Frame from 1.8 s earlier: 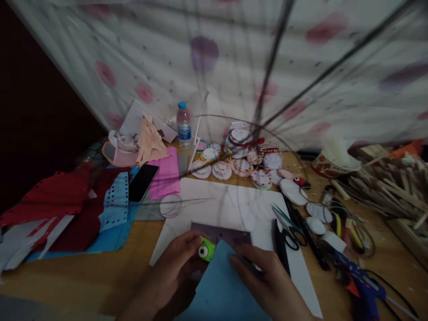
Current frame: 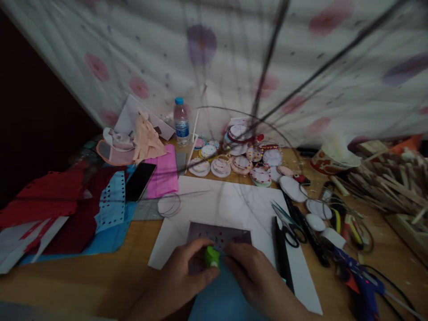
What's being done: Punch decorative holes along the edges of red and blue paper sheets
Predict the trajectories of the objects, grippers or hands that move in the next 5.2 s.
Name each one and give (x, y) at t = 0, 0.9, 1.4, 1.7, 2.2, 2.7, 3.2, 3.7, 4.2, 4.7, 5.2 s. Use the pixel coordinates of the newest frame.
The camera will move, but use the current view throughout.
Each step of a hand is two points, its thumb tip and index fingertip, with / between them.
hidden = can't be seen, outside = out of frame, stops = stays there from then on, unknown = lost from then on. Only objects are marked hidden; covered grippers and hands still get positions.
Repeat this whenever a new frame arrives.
small green craft hole punch: (212, 258) (213, 253) (214, 252) (207, 248) (209, 254) (210, 259) (210, 257) (211, 256) (211, 257) (212, 256) (213, 253)
light blue paper sheet: (224, 296) (230, 301) (238, 302) (230, 295) (230, 299) (228, 304) (229, 302) (229, 301) (234, 301) (234, 304) (235, 297)
left hand: (214, 267)/(213, 242) (218, 260)/(221, 244) (218, 262)/(225, 242) (210, 259)/(215, 238) (209, 253)/(214, 242) (213, 273)/(212, 243) (211, 270)/(210, 242) (212, 268)/(209, 241) (214, 265)/(215, 246) (213, 263)/(219, 250) (214, 264)/(219, 243)
right hand: (229, 259)/(223, 268) (217, 279)/(210, 234) (213, 274)/(206, 248) (240, 259)/(238, 266) (245, 258)/(242, 267) (235, 257)/(236, 271) (235, 253)/(233, 267) (234, 254)/(236, 268) (228, 272)/(224, 250) (216, 276)/(213, 253) (235, 263)/(231, 255)

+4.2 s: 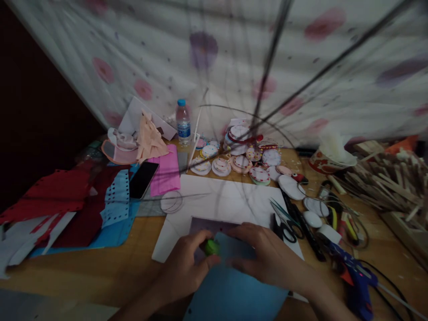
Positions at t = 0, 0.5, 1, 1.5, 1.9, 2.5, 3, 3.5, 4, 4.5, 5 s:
small green craft hole punch: (212, 248) (213, 248) (214, 245) (208, 245) (199, 243) (204, 245) (209, 249) (207, 248) (207, 249) stops
light blue paper sheet: (233, 287) (233, 290) (234, 284) (232, 286) (233, 289) (230, 284) (224, 286) stops
left hand: (214, 255)/(216, 239) (214, 254)/(219, 242) (215, 254)/(219, 236) (210, 250)/(213, 241) (198, 241)/(203, 236) (208, 253)/(209, 239) (211, 261)/(213, 235) (212, 262)/(214, 237) (212, 260)/(214, 239) (213, 261)/(212, 235) (212, 266)/(215, 241)
right hand: (228, 261)/(224, 242) (216, 265)/(213, 246) (234, 254)/(230, 247) (239, 251)/(232, 248) (237, 249)/(234, 254) (235, 243)/(231, 248) (231, 246)/(227, 250) (228, 244)/(225, 251) (228, 243)/(226, 252) (229, 244)/(228, 253) (228, 244)/(230, 255)

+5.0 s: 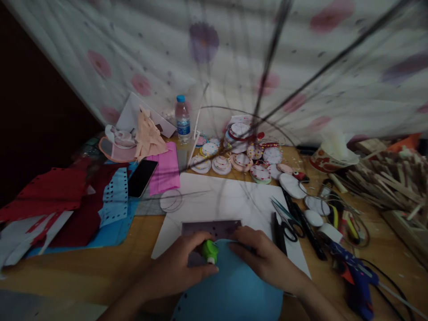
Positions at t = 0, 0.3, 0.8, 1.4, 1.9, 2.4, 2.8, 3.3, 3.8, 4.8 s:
small green craft hole punch: (210, 251) (210, 249) (212, 251) (212, 251) (218, 252) (215, 249) (210, 246) (197, 231) (216, 251) (243, 230)
light blue paper sheet: (227, 289) (226, 287) (229, 290) (229, 292) (234, 294) (230, 294) (232, 287) (219, 277) (216, 299) (216, 288)
left hand: (213, 267)/(216, 241) (213, 262)/(215, 239) (215, 264)/(213, 237) (217, 262)/(216, 244) (222, 262)/(228, 248) (215, 260)/(226, 247) (213, 259)/(221, 238) (203, 236)/(207, 228) (227, 258)/(226, 238) (200, 257)/(201, 249)
right hand: (230, 244)/(231, 256) (231, 241)/(229, 251) (233, 244)/(232, 255) (233, 245)/(233, 258) (231, 277)/(218, 243) (220, 275)/(212, 251) (240, 254)/(234, 253) (240, 243)/(236, 244) (229, 260)/(214, 241) (247, 238)/(242, 224)

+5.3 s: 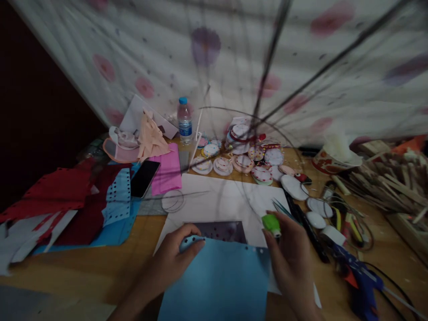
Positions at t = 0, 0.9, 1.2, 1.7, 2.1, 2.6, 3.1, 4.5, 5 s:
small green craft hole punch: (272, 225) (227, 245) (226, 247) (221, 247) (225, 249) (223, 240) (222, 252) hidden (214, 256)
light blue paper sheet: (215, 281) (218, 291) (217, 290) (215, 294) (216, 295) (213, 291) (214, 292) (209, 293) (211, 297)
left hand: (201, 239)/(202, 240) (214, 248)/(220, 250) (213, 247)/(217, 249) (211, 248)/(219, 248) (212, 249)/(220, 246) (210, 247)/(218, 249) (210, 246)/(216, 247) (207, 251)/(211, 239) (227, 283)/(225, 225)
right hand: (264, 231)/(270, 215) (224, 263)/(218, 245) (225, 268)/(216, 244) (220, 268)/(215, 250) (225, 268)/(218, 250) (219, 251)/(215, 242) (221, 275)/(212, 252) unknown

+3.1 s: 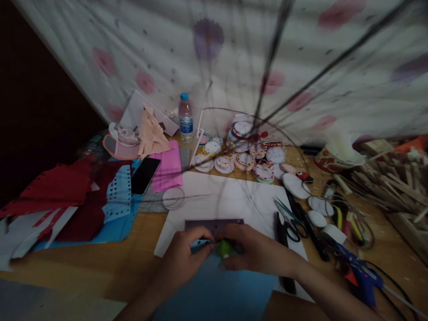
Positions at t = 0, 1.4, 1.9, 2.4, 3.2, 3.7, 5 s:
small green craft hole punch: (224, 250) hidden (217, 253) (215, 254) (225, 230) (231, 234) (231, 243)
light blue paper sheet: (217, 289) (212, 291) (213, 294) (216, 295) (212, 282) (219, 281) (219, 284)
left hand: (212, 244)/(218, 245) (209, 249)/(213, 237) (229, 281)/(227, 223) (227, 276)/(229, 224) (197, 246)/(199, 251) (207, 249)/(209, 255) (211, 249)/(212, 259)

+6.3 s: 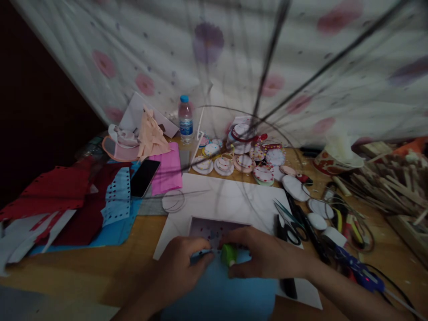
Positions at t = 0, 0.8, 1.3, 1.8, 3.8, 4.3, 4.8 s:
small green craft hole punch: (229, 255) (225, 257) (226, 260) (225, 253) (259, 234) (254, 234) (237, 250)
light blue paper sheet: (221, 292) (223, 299) (220, 303) (220, 298) hidden hidden (182, 216)
left hand: (213, 253)/(214, 264) (223, 278)/(224, 236) (233, 289)/(239, 233) (228, 277)/(234, 227) unknown
right hand: (234, 281)/(221, 254) (228, 271)/(220, 255) (232, 271)/(221, 258) (225, 265)/(219, 255) (249, 242)/(254, 228) (248, 240)/(250, 229) (234, 255)/(229, 243)

